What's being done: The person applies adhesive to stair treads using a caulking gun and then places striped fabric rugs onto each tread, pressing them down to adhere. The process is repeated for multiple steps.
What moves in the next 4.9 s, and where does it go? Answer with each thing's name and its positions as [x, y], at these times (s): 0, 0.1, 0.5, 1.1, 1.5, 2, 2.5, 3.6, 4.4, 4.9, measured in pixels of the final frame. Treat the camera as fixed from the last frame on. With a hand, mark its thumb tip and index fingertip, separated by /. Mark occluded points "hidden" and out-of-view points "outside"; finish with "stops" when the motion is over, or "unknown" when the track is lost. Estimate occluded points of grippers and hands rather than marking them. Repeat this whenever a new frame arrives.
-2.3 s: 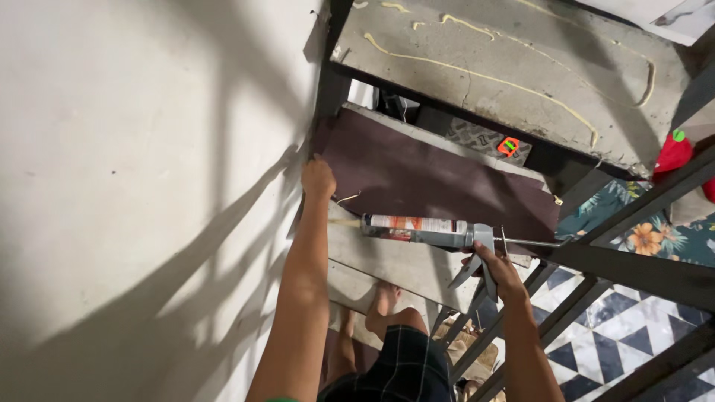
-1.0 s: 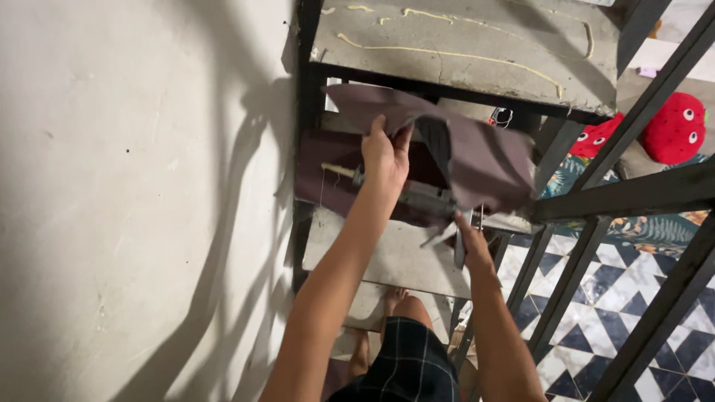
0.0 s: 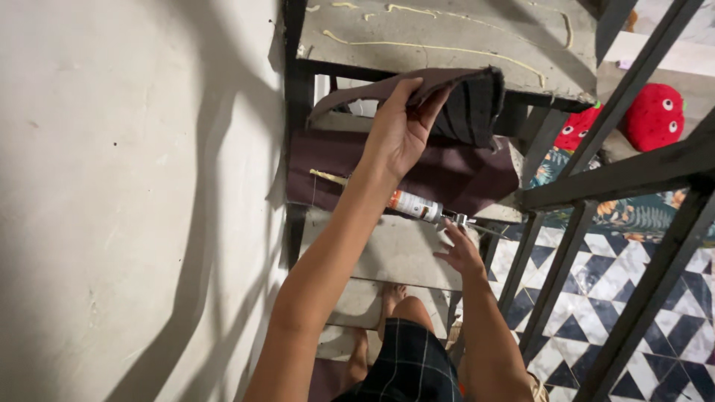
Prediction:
striped rug with maroon backing: [447, 106] [447, 107] [450, 98] [441, 98] [447, 69] [438, 70] [444, 69] [444, 59] [452, 54] [452, 54]
left hand: [414, 80]/[427, 84] [414, 82]/[425, 85] [418, 73]/[425, 73] [283, 56]/[300, 57] [297, 44]/[314, 42] [302, 42]/[318, 36] [312, 27]/[318, 25] outside [348, 24]/outside [424, 30]/[410, 0]
right hand: [450, 222]/[449, 218] [457, 215]/[458, 222] [473, 173]/[514, 152] [569, 87]/[576, 82] outside outside/[552, 2] [549, 10]/[546, 8] [531, 18]/outside [402, 56]/[413, 19] [521, 36]/[564, 15]

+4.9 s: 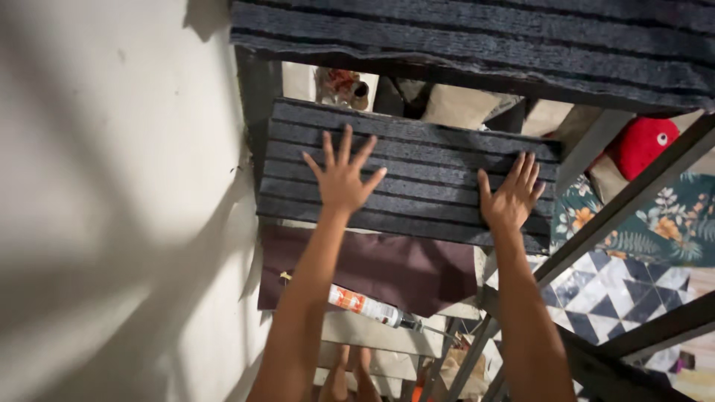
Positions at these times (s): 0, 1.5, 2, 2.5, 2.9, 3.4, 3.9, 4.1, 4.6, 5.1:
caulking gun: [371, 308] [371, 308] [371, 308] [359, 303] [370, 294] [392, 328] [382, 320] [369, 315] [379, 294] [371, 292]
striped rug with maroon backing: [374, 268] [374, 268] [374, 268] [374, 268] [378, 257] [359, 294] [332, 333] [325, 353] stops
left hand: [385, 172]/[372, 141] [294, 175]/[270, 147] [294, 175]/[270, 151] [289, 242]/[275, 218] [327, 293]/[318, 289] [339, 324]/[341, 324] [321, 333]/[320, 320] [356, 303]/[368, 303] [358, 274]/[368, 267] [360, 284]/[364, 269]
right hand: [481, 175]/[524, 158] [461, 214]/[498, 189] [487, 216]/[525, 200] [378, 324]/[388, 291] [384, 322]/[396, 300] [394, 357]/[411, 341] [383, 354]/[393, 339] [369, 356]/[377, 340] [378, 390]/[393, 370] [373, 345]/[377, 335]

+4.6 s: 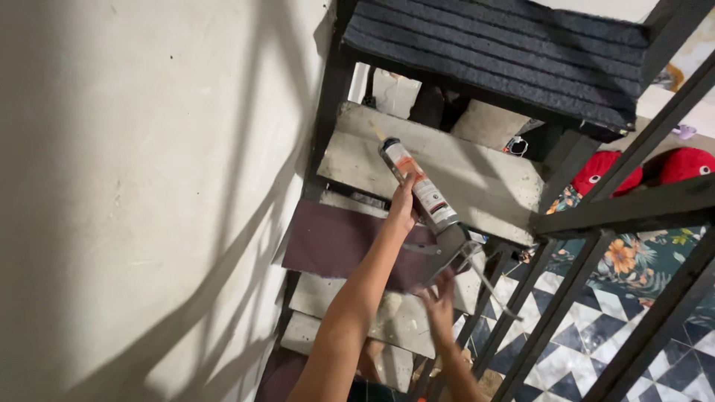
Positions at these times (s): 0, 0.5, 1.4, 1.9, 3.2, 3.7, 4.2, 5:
caulking gun: [429, 199] [428, 175] [428, 162] [485, 192] [431, 205] [428, 219] [480, 235] [473, 238]
left hand: [411, 171]/[420, 173] [417, 169]/[418, 167] [449, 221]/[427, 184] [497, 259]/[485, 226] [450, 274]/[441, 245] [465, 287]/[457, 270] [524, 309]/[491, 280] [519, 316]/[500, 298]
right hand: [420, 286]/[438, 270] [422, 232]/[428, 223] [437, 214]/[438, 206] [483, 244]/[477, 236] [426, 258]/[426, 250] [444, 271]/[436, 266] [490, 296]/[488, 298] [484, 296]/[480, 292]

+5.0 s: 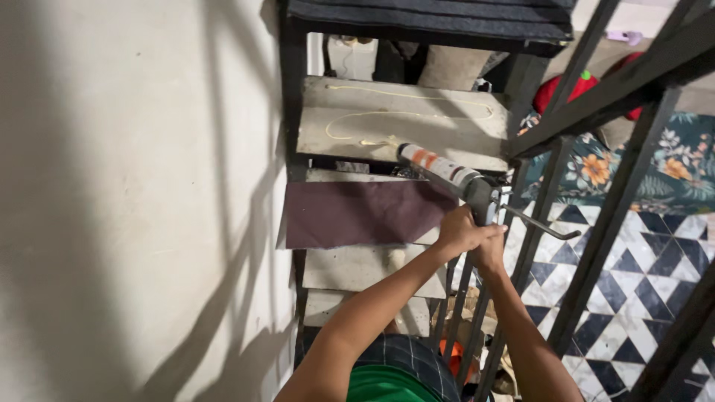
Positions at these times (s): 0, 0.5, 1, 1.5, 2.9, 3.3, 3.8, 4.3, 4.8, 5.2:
caulking gun: [451, 174] [527, 207] [532, 229] [489, 230] [405, 203] stops
striped rug with maroon backing: [366, 213] [366, 213] [366, 213] [366, 213] [329, 187] [330, 182] [387, 206] [369, 187] [410, 146] [410, 128]
left hand: [503, 230]/[485, 220] [557, 279]/[533, 257] [559, 309]/[539, 288] [448, 261]/[440, 253] [330, 199]/[321, 193] [346, 193]/[345, 189] [311, 202]/[309, 201] [332, 190]/[332, 178] [310, 152]/[302, 144] [327, 91]/[325, 84]
right hand: [473, 225]/[468, 223] [527, 258]/[521, 259] [528, 289]/[518, 292] [476, 275]/[480, 269] [375, 222]/[383, 215] [366, 223]/[376, 208] [445, 192]/[432, 185] [389, 166]/[382, 156] [504, 127]/[513, 128] [507, 119]/[516, 114]

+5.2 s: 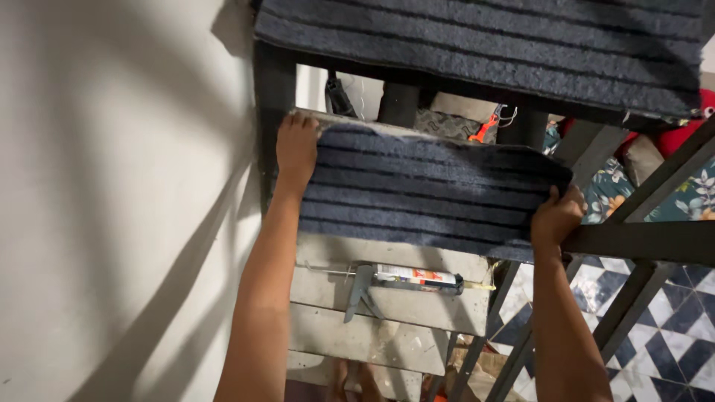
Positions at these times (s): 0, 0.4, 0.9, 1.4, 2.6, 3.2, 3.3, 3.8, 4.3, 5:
left hand: [319, 132]/[316, 123] [326, 119]/[321, 101] [414, 187]/[401, 145] [411, 196]/[411, 164] [370, 162]/[362, 131] [335, 180]/[317, 152] [330, 181]/[311, 153] [320, 176]/[282, 159] [397, 235]/[398, 218] [405, 179]/[410, 159]
right hand: [555, 190]/[567, 186] [552, 192]/[559, 194] [450, 191]/[479, 162] [393, 200]/[409, 168] [508, 172]/[545, 153] [453, 206]/[490, 182] [491, 218]/[532, 196] [510, 224]/[543, 204] [427, 238]/[430, 226] [409, 181]/[419, 162]

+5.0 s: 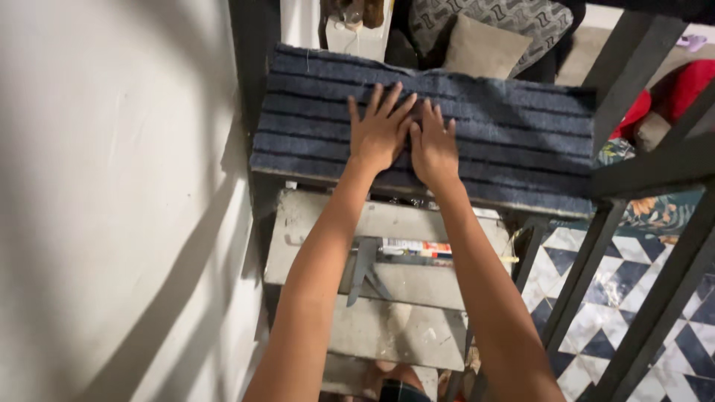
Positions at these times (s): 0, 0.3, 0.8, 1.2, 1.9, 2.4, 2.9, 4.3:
caulking gun: [409, 251] [409, 251] [409, 251] [409, 251] [415, 241] [415, 268] [396, 341] [376, 355]
left hand: [409, 126]/[413, 103] [401, 98]/[390, 67] [349, 102]/[330, 70] [298, 168]/[271, 140] [359, 281]/[353, 268] [364, 302]/[360, 291] [340, 364]/[341, 349] [268, 379]/[262, 371]
right hand: [414, 128]/[424, 106] [427, 115]/[459, 83] [535, 141]/[578, 116] [525, 214]/[568, 188] [377, 288]/[388, 267] [382, 312]/[387, 305] [356, 376]/[366, 367] [314, 389]/[312, 387]

